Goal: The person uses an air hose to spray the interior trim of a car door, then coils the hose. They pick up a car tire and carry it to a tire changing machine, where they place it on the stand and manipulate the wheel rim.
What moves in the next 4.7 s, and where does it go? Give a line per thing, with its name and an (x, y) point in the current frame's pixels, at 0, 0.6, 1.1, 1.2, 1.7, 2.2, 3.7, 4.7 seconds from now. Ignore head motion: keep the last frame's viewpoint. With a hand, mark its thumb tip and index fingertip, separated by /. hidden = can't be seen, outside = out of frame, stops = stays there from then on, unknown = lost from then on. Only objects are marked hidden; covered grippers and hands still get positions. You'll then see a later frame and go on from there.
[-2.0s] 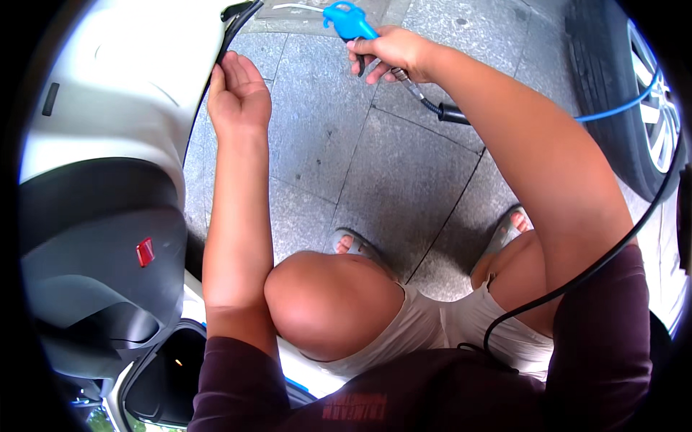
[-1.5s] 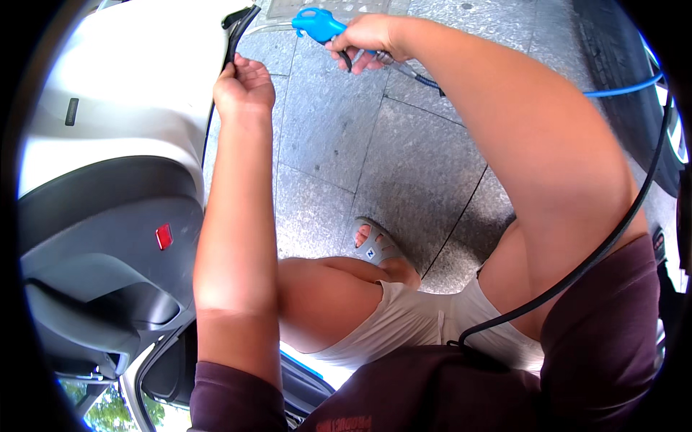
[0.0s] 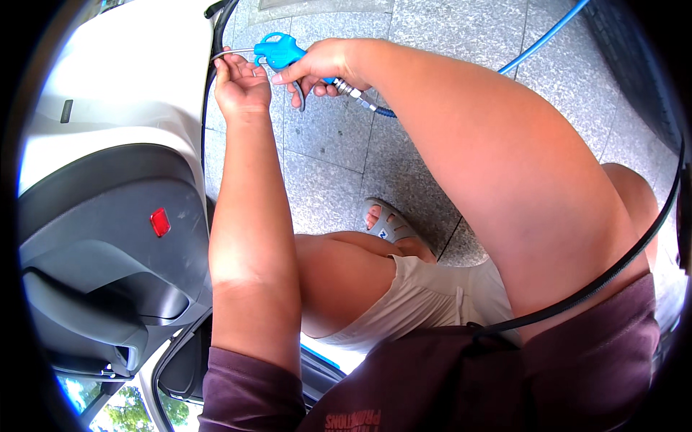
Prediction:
blue air blow gun with hose: (281, 52) (283, 48) (274, 22) (273, 11) (264, 14) (247, 17) (208, 56) (207, 41)
left hand: (214, 62)/(225, 50) (214, 60)/(224, 50) (216, 64)/(221, 58) (220, 56)/(224, 52) (220, 55)/(224, 49) (219, 54)/(223, 50) (232, 53)/(237, 51) (231, 53)/(235, 49)
right hand: (270, 85)/(292, 94) (275, 85)/(298, 88) (287, 49)/(311, 49) (290, 31)/(318, 28) (288, 30)/(318, 25) (289, 25)/(312, 14) (243, 39)/(250, 26) (248, 41)/(250, 20)

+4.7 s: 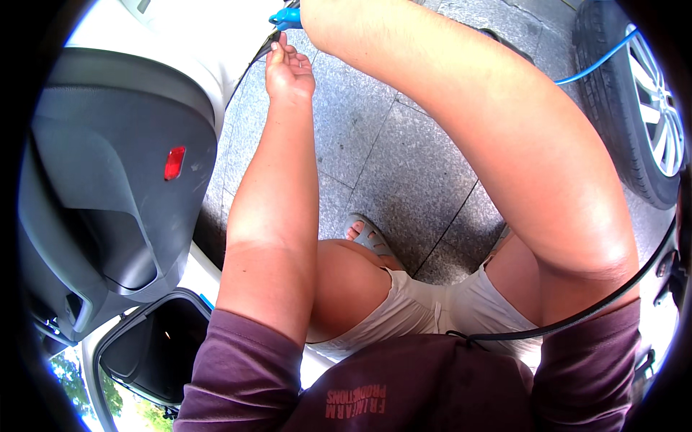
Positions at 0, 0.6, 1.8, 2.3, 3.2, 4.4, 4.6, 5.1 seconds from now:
blue air blow gun with hose: (287, 18) (262, 23) (365, 95) (412, 119) (417, 90) (343, 76) (335, 67) (315, 67)
left hand: (274, 43)/(278, 42) (265, 50)/(267, 51) (327, 66)/(327, 66) (347, 63)/(350, 58) (336, 65)/(340, 61) (247, 60)/(256, 57) (251, 58)/(258, 58) (256, 60)/(261, 63)
right hand: (324, 33)/(325, 18) (317, 24)/(320, 21) (401, 119)/(413, 105) (434, 143)/(457, 131) (433, 118)/(455, 107) (342, 98)/(357, 108) (331, 90)/(346, 102) (301, 89)/(312, 107)

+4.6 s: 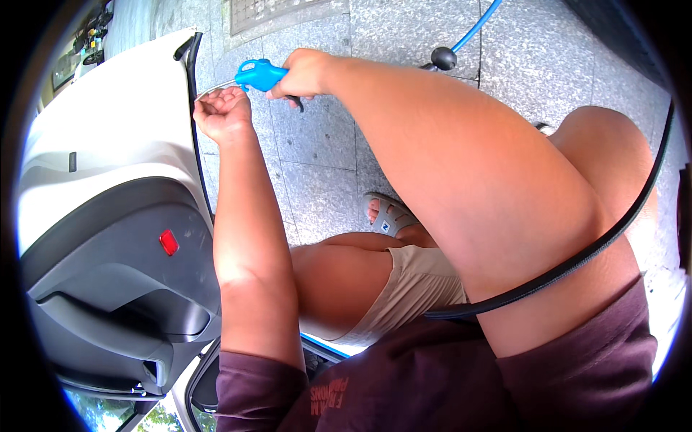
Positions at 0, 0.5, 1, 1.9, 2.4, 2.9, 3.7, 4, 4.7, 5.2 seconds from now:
blue air blow gun with hose: (262, 76) (245, 86) (247, 87) (247, 83) (244, 56) (247, 47) (271, 73) (293, 124) (296, 233) (255, 252)
left hand: (196, 104)/(202, 101) (201, 103)/(206, 103) (202, 101)/(208, 100) (199, 100)/(205, 99) (202, 99)/(208, 98) (203, 97)/(207, 97) (205, 107)/(210, 105) (221, 184)/(222, 179) (245, 251)/(245, 246) (232, 248)/(230, 242)
right hand: (270, 97)/(291, 100) (244, 112)/(262, 121) (246, 112)/(265, 118) (252, 112)/(270, 103) (279, 65)/(277, 61) (283, 54)/(278, 50) (281, 97)/(293, 79) (304, 135)/(315, 125) (304, 233)/(301, 224) (270, 256)/(267, 249)

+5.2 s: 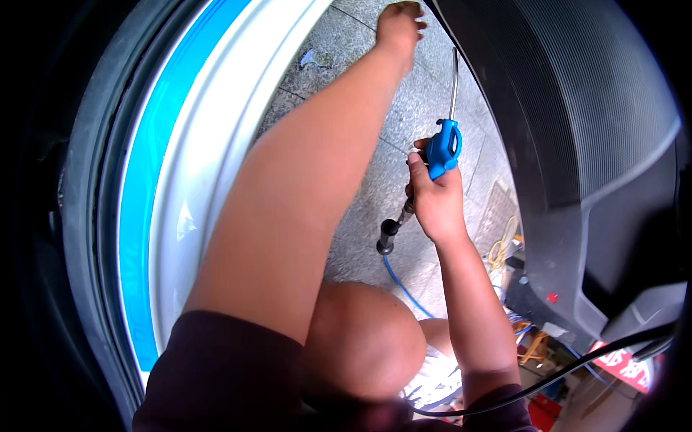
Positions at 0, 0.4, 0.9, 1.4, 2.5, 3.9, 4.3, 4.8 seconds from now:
blue air blow gun with hose: (443, 149) (460, 154) (463, 151) (460, 153) (457, 154) (457, 153) (462, 145) (465, 132)
left hand: (416, 7)/(418, 6) (450, 28)/(438, 19) (448, 15)/outside (448, 38)/(438, 1) (471, 24)/(470, 22) (456, 23)/(449, 22) (447, 29)/(448, 28) (458, 35)/(456, 34)
right hand: (413, 156)/(416, 149) (430, 160)/(433, 155) (430, 161)/(433, 154) (429, 158)/(431, 151) (426, 158)/(427, 153) (427, 155)/(427, 151) (432, 152)/(434, 147) (439, 138)/(441, 144)

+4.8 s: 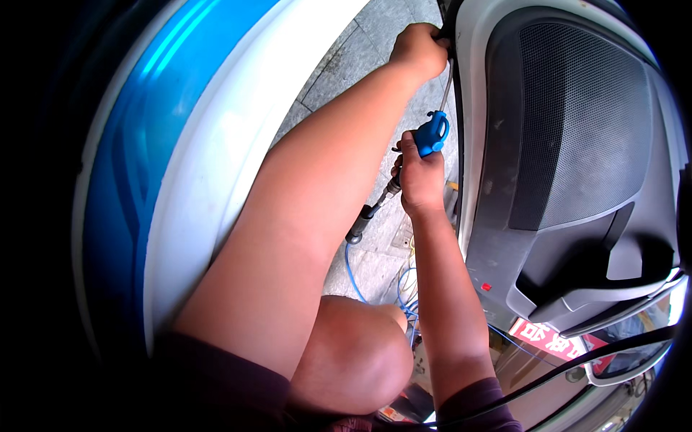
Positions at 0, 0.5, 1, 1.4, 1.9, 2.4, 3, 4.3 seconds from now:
blue air blow gun with hose: (431, 134) (446, 32) outside outside outside (440, 99) (432, 110) (426, 137)
left hand: (447, 43)/(443, 40) (435, 40)/(440, 50) (432, 32)/(430, 45) (432, 32)/(430, 45) (432, 35)/(430, 47) (445, 42)/(438, 40) (440, 40)/(435, 33) (451, 66)/(457, 59)
right hand: (406, 135)/(404, 140) (426, 35)/(434, 56) (415, 6)/(423, 32) (410, 3)/(419, 27) (416, 4)/(422, 31) (415, 99)/(417, 115) (410, 109)/(418, 117) (379, 132)/(398, 129)

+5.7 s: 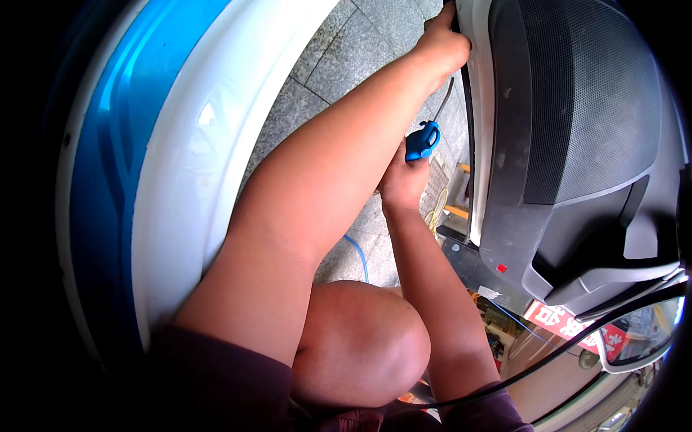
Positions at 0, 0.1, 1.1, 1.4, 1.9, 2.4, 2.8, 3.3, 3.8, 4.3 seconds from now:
blue air blow gun with hose: (423, 141) (421, 140) (444, 96) (443, 82) (442, 71) (447, 127) (444, 184) (441, 162) (442, 162) (449, 144)
left hand: (466, 42)/(459, 4) (459, 28)/outside outside outside outside (459, 38)/(449, 28) (460, 47)/(451, 42) (456, 51)/(458, 34) (471, 82)/(469, 56) (442, 71)/(456, 58)
right hand: (399, 136)/(397, 146) (398, 135)/(395, 145) (415, 97)/(417, 109) (417, 83)/(422, 93) (416, 72)/(423, 84) (421, 124)/(414, 139) (425, 176)/(409, 187) (419, 157)/(406, 167) (422, 156)/(406, 167) (424, 138)/(415, 151)

